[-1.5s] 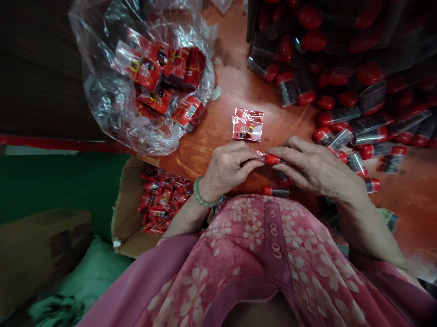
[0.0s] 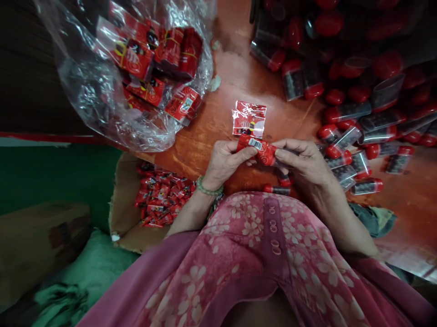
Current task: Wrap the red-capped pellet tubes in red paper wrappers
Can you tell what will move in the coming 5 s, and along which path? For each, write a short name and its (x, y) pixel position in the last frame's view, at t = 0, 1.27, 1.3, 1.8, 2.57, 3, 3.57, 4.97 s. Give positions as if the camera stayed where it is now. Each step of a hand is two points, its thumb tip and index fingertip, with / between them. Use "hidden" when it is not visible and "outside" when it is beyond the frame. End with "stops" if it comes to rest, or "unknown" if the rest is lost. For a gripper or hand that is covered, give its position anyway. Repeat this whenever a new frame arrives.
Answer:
red-capped pellet tube: (274, 157) (272, 140) (271, 140) (266, 155) (262, 151) (258, 157) hidden hidden
red paper wrapper: (256, 149) (260, 134) (260, 134) (260, 152) (255, 147) (253, 154) hidden hidden
red-capped pellet tube: (277, 190) (277, 190) (277, 190) (277, 190) (277, 190) (277, 190) (275, 191) (305, 155)
left hand: (257, 148)/(255, 157) (281, 151)/(278, 150) (281, 151)/(278, 148) (285, 162)/(279, 154) (263, 155)/(272, 151) (269, 167)/(267, 172) unknown
right hand: (273, 152)/(265, 152) (296, 133)/(285, 145) (294, 134)/(284, 146) (293, 148)/(282, 151) (266, 165)/(274, 152) (260, 169)/(273, 160) (272, 198)/(266, 181) (303, 155)/(301, 141)

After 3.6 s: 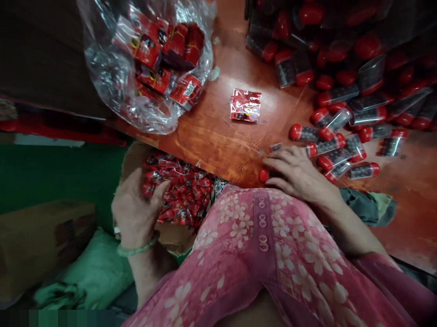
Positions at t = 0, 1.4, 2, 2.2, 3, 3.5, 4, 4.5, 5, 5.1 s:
red-capped pellet tube: (272, 176) (298, 137) (297, 132) (296, 129) (306, 129) (286, 145) (282, 152) (283, 150) stops
red paper wrapper: (245, 106) (245, 106) (247, 107) (252, 117) (264, 128) (261, 135) (262, 142) (255, 147) (260, 150) (261, 149)
right hand: (267, 178)/(262, 163) (293, 129)/(292, 120) (297, 126)/(293, 110) (293, 129)/(296, 110) (297, 129)/(293, 116) (283, 143)/(274, 139) (277, 148)/(266, 149) (274, 141)/(269, 141) stops

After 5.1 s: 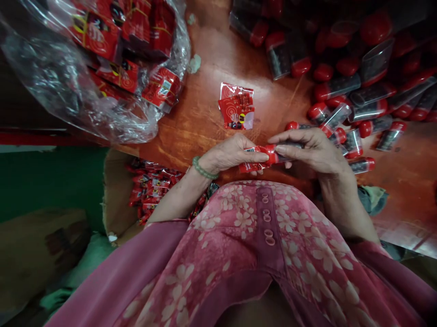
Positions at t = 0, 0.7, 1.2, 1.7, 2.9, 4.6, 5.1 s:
red-capped pellet tube: (283, 153) (282, 152) (278, 149) (266, 132) (258, 119) hidden hidden
red paper wrapper: (256, 159) (257, 159) (256, 157) (243, 123) (232, 96) hidden hidden
dark grey-green cloth: (371, 200) (371, 200) (371, 200) (371, 200) (371, 200) (345, 202) (368, 206)
left hand: (274, 160)/(263, 169) (276, 158)/(268, 164) (278, 153)/(264, 165) (263, 130)/(265, 136) (262, 115)/(268, 118) (193, 190)/(188, 170) (344, 201)/(338, 193)
right hand: (272, 150)/(268, 147) (271, 154)/(266, 149) (268, 165)/(267, 152) (266, 131)/(263, 127) (256, 129)/(261, 120) (346, 196)/(352, 177) (342, 192)/(337, 198)

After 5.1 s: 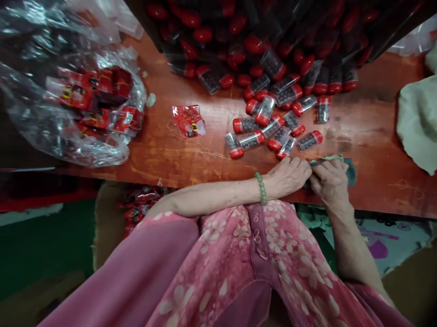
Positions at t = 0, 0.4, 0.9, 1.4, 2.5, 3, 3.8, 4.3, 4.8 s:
red-capped pellet tube: (234, 145) (234, 145) (231, 148) (224, 151) (215, 132) (214, 128) (221, 134) (226, 148) (222, 142)
red paper wrapper: (189, 122) (189, 122) (190, 122) (193, 125) (209, 151) (209, 148) (208, 147) (212, 157) (211, 153)
dark grey-green cloth: (331, 173) (320, 175) (322, 169) stops
left hand: (305, 174)/(304, 170) (317, 181)/(301, 172) (202, 137)/(194, 116) (197, 137)/(202, 134) (208, 148)/(212, 159) (213, 150)/(216, 159) (209, 148)/(203, 148) (215, 156)/(213, 157) (214, 150)/(214, 154)
right hand: (309, 169)/(309, 177) (314, 156)/(309, 155) (241, 153)/(224, 149) (216, 154)/(218, 152) (196, 144)/(205, 139) (192, 142)/(207, 136) (210, 144)/(208, 138) (216, 155)/(212, 153) (213, 148)/(212, 151)

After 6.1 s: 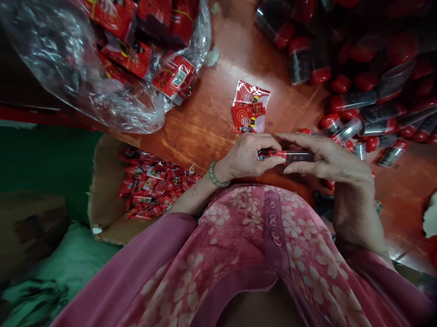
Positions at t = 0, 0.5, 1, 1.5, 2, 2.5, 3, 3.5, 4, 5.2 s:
red-capped pellet tube: (290, 156) (296, 155) (297, 164) (298, 177) (297, 155) (280, 143) (279, 135) (271, 137) (269, 133) (269, 119)
red paper wrapper: (268, 154) (277, 157) (278, 160) (281, 175) (276, 137) (263, 117) (258, 114) (249, 121) (252, 112) (259, 114)
left hand: (284, 159)/(280, 157) (286, 157)/(280, 159) (288, 170)/(282, 170) (291, 178)/(285, 180) (281, 157)/(271, 153) (279, 136)/(268, 138) (278, 121)/(280, 127) (269, 112)/(273, 120) (275, 109)/(281, 124) (279, 120)/(277, 125)
right hand: (284, 173)/(269, 141) (299, 159)/(295, 151) (294, 171)/(286, 161) (300, 185)/(288, 176) (310, 161)/(296, 149) (273, 153)/(272, 148) (274, 148)/(268, 145) (264, 149)/(260, 146) (263, 144)/(264, 153) (270, 135)/(278, 136)

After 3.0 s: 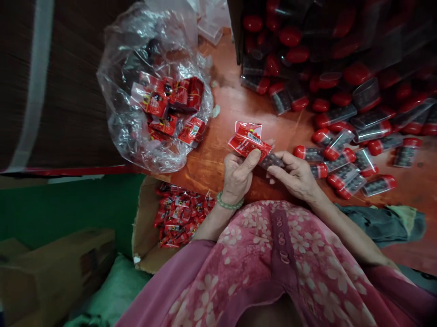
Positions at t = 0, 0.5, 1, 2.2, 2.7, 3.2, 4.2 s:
red-capped pellet tube: (269, 158) (264, 160) (262, 157) (260, 147) (256, 157) hidden hidden
red paper wrapper: (249, 145) (243, 151) (245, 145) (251, 144) (251, 155) hidden hidden
left hand: (261, 149)/(270, 151) (253, 145)/(262, 147) (258, 141)/(272, 148) (265, 147)/(269, 149) (263, 162)/(268, 159) (180, 220)/(165, 206) (247, 156)/(253, 150)
right hand: (267, 169)/(265, 166) (260, 170)/(259, 168) (257, 167)/(263, 173) (261, 159)/(272, 157) (257, 174)/(270, 167) (272, 162)/(270, 158) (266, 153)/(263, 143)

